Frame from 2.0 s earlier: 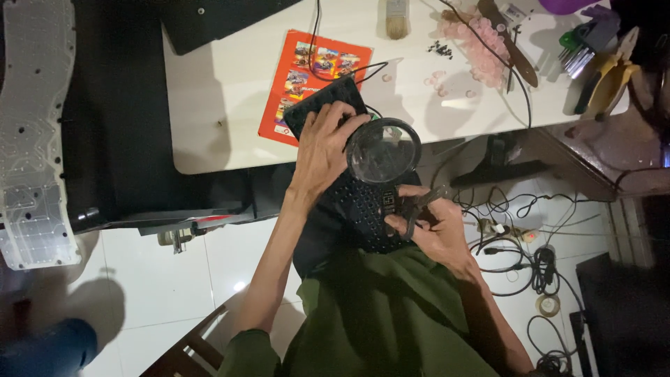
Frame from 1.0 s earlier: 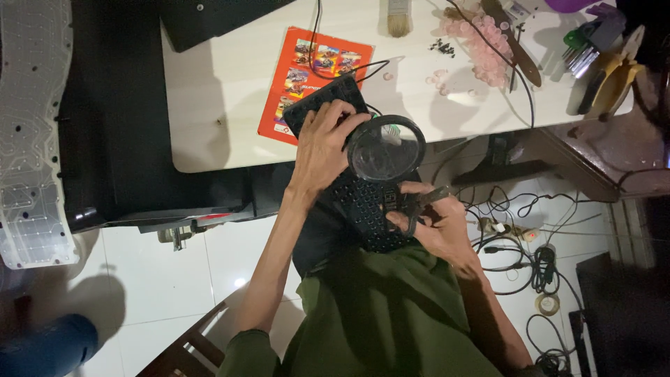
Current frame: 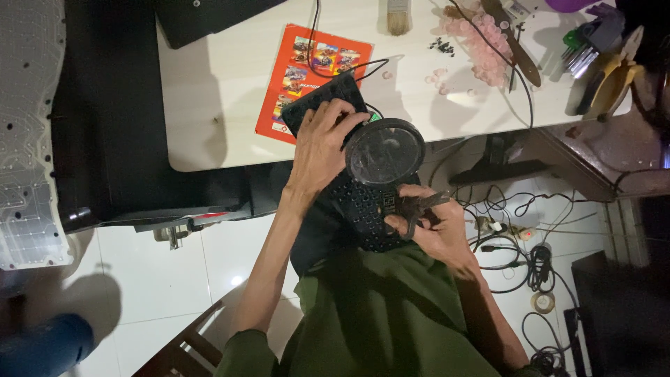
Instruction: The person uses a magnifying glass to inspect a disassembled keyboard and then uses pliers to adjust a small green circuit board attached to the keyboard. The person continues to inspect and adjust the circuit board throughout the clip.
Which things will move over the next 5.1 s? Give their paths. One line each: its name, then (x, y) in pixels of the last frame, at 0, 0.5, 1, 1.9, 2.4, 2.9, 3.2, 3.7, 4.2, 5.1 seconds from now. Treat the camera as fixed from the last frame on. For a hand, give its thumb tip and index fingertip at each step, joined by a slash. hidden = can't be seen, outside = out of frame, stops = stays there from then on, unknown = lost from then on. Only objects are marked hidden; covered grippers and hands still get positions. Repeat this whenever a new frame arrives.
left hand: (361, 132)/(368, 116) (360, 132)/(368, 114) (361, 132)/(366, 118) (360, 134)/(366, 120) (365, 139)/(366, 121) (363, 138)/(363, 132) (365, 141)/(362, 134) (359, 141)/(366, 115) (365, 141)/(360, 133) (370, 147)/(367, 128)
right hand: (391, 221)/(401, 193) (398, 213)/(399, 192) (389, 221)/(399, 194) (389, 221)/(396, 192) (387, 221)/(396, 193) (390, 221)/(397, 194) (390, 222)/(399, 192) (407, 206)/(398, 192) (390, 222)/(397, 195) (390, 226)/(398, 191)

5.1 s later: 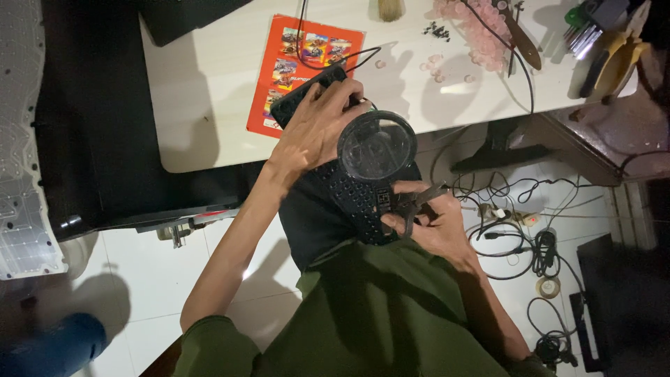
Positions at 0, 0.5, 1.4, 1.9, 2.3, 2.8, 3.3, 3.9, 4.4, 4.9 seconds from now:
left hand: (364, 138)/(360, 119) (368, 138)/(360, 115) (357, 126)/(363, 114) (364, 133)/(361, 115) (364, 134)/(362, 118) (367, 133)/(361, 115) (367, 135)/(363, 116) (364, 138)/(358, 117) (359, 125)/(363, 113) (367, 132)/(361, 117)

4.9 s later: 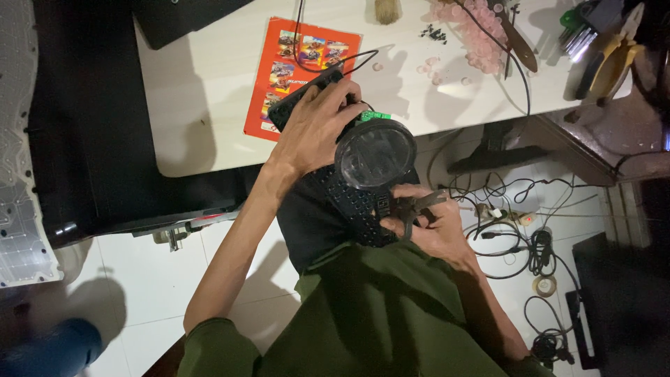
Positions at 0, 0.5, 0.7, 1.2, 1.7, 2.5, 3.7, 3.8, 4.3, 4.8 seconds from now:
black magnifying glass: (376, 163) (375, 165) (375, 165) (431, 75) (403, 81) (406, 75) stops
red and black scissors: (415, 207) (413, 208) (413, 209) (459, 121) (440, 102) (438, 96) (377, 153) stops
black keyboard shell: (337, 174) (336, 175) (336, 174) (352, 166) (354, 163) (352, 162) (349, 162) stops
right hand: (384, 217)/(392, 188) (384, 220)/(394, 190) (386, 219)/(395, 189) (440, 124)/(447, 97) (419, 114)/(422, 91) (426, 104)/(442, 81) (375, 173)/(376, 158) (374, 175)/(376, 158) (367, 178)/(378, 159) (366, 177)/(372, 161)

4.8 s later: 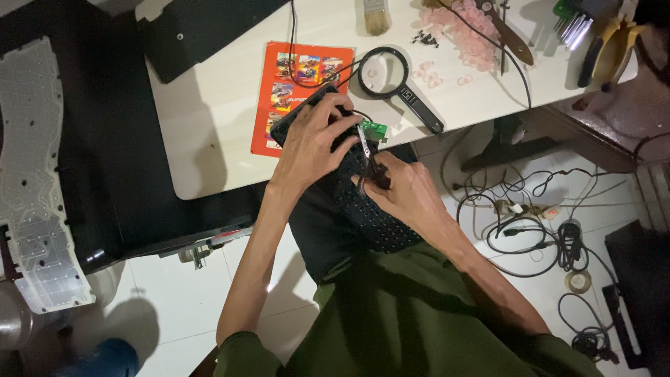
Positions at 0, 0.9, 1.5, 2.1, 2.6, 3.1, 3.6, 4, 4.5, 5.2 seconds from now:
red and black scissors: (368, 160) (370, 161) (384, 156) (442, 106) (438, 103) (441, 102) stops
left hand: (357, 133)/(359, 119) (358, 136)/(360, 120) (359, 135)/(360, 120) (360, 136)/(353, 132) (360, 134)/(352, 132) (352, 135)/(348, 132) (352, 136)/(345, 133) (351, 138)/(351, 131) (348, 139)/(347, 131) (357, 138)/(354, 129)
right hand: (368, 184)/(373, 168) (371, 182)/(373, 166) (377, 179)/(386, 154) (452, 121)/(456, 97) (448, 116)/(456, 111) (398, 119)/(395, 110) (355, 128)/(365, 121) (360, 129)/(362, 116) (366, 133)/(362, 113) (503, 14)/(529, 14)

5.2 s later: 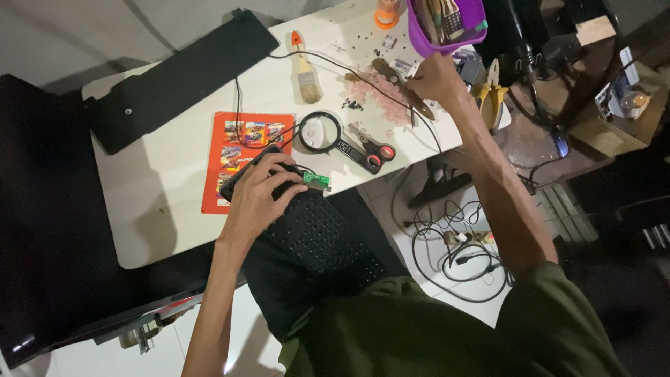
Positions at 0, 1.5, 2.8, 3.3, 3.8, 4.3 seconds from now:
small red-handled screwdriver: hidden hidden (444, 107) (358, 206) (345, 214) (342, 210)
right hand: (411, 82)/(429, 82) (414, 75)/(414, 74) (464, 79)/(437, 96) (350, 199)/(340, 192) (334, 203)/(327, 196) (334, 202)/(327, 194)

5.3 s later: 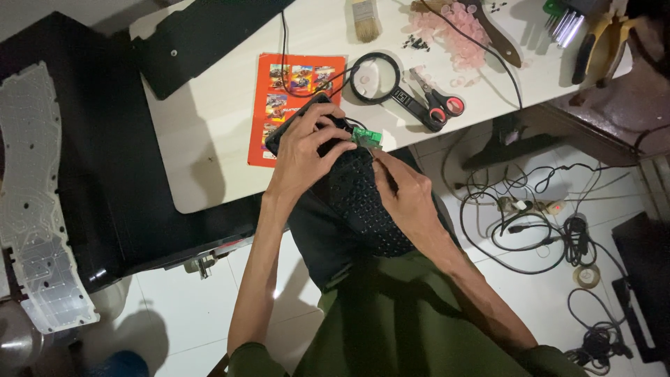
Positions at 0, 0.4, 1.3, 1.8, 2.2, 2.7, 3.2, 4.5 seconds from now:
small green circuit board: (366, 137) (367, 138) (365, 139) (362, 138) (362, 140) (357, 145) (350, 149) (348, 153)
small red-handled screwdriver: (385, 171) (383, 170) (397, 160) (393, 134) (394, 136) (388, 146) (382, 149) (381, 152)
left hand: (353, 140)/(348, 139) (353, 139)/(347, 139) (352, 140)/(348, 140) (354, 142)/(348, 139) (346, 148)/(341, 144) (351, 155)/(348, 151) (347, 153)/(343, 147) (343, 155)/(340, 150)
right hand: (377, 164)/(373, 152) (374, 169)/(368, 155) (390, 162)/(384, 151) (377, 140)/(379, 134) (376, 143)/(379, 145) (369, 152)/(378, 165) (385, 151)/(375, 139) (375, 148)/(365, 144)

